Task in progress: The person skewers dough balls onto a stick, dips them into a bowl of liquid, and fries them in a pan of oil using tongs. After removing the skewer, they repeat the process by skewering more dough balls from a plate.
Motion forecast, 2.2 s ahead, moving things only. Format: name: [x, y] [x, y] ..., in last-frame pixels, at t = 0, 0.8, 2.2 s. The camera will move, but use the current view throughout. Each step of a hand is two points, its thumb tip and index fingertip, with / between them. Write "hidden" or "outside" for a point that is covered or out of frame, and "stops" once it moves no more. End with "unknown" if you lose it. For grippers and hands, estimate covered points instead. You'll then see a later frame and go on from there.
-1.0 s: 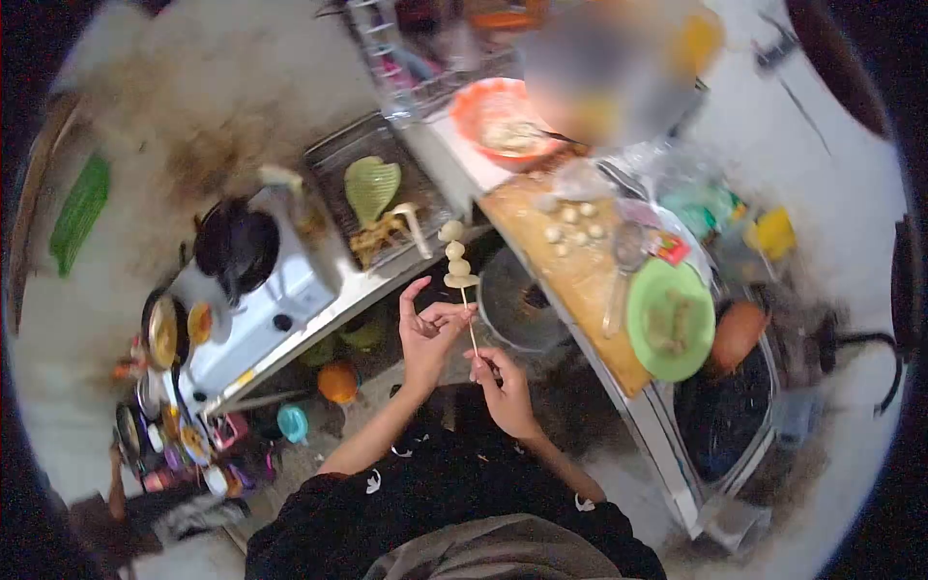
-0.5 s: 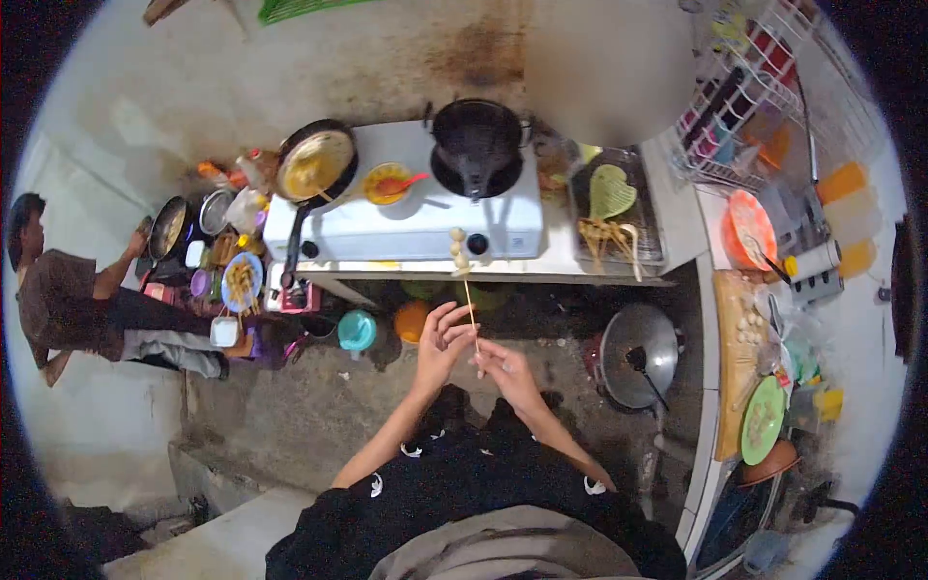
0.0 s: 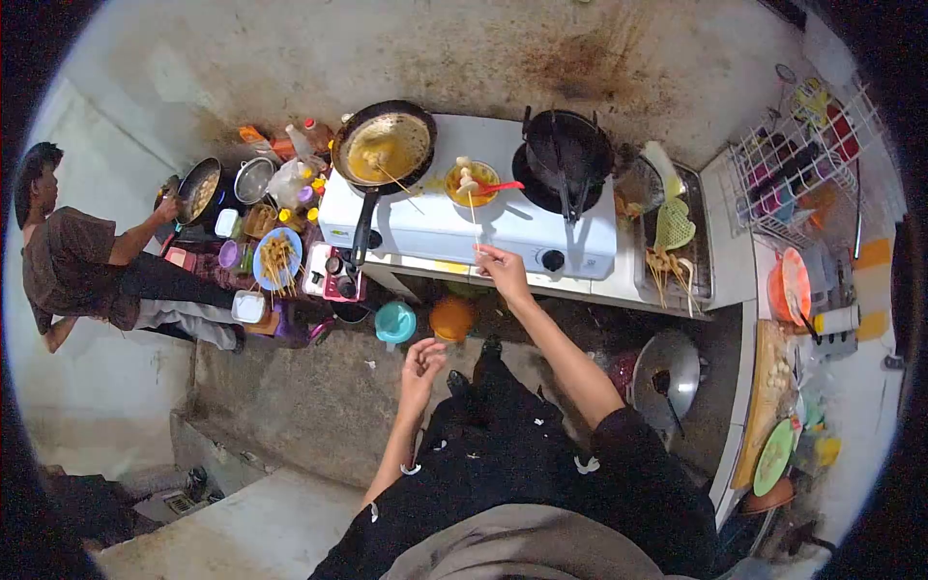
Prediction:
left hand: [439, 357]/[433, 337] [435, 280]/[432, 266] [345, 277]/[344, 264]
right hand: [477, 258]/[473, 248] [472, 222]/[472, 220] [410, 190]/[410, 185]

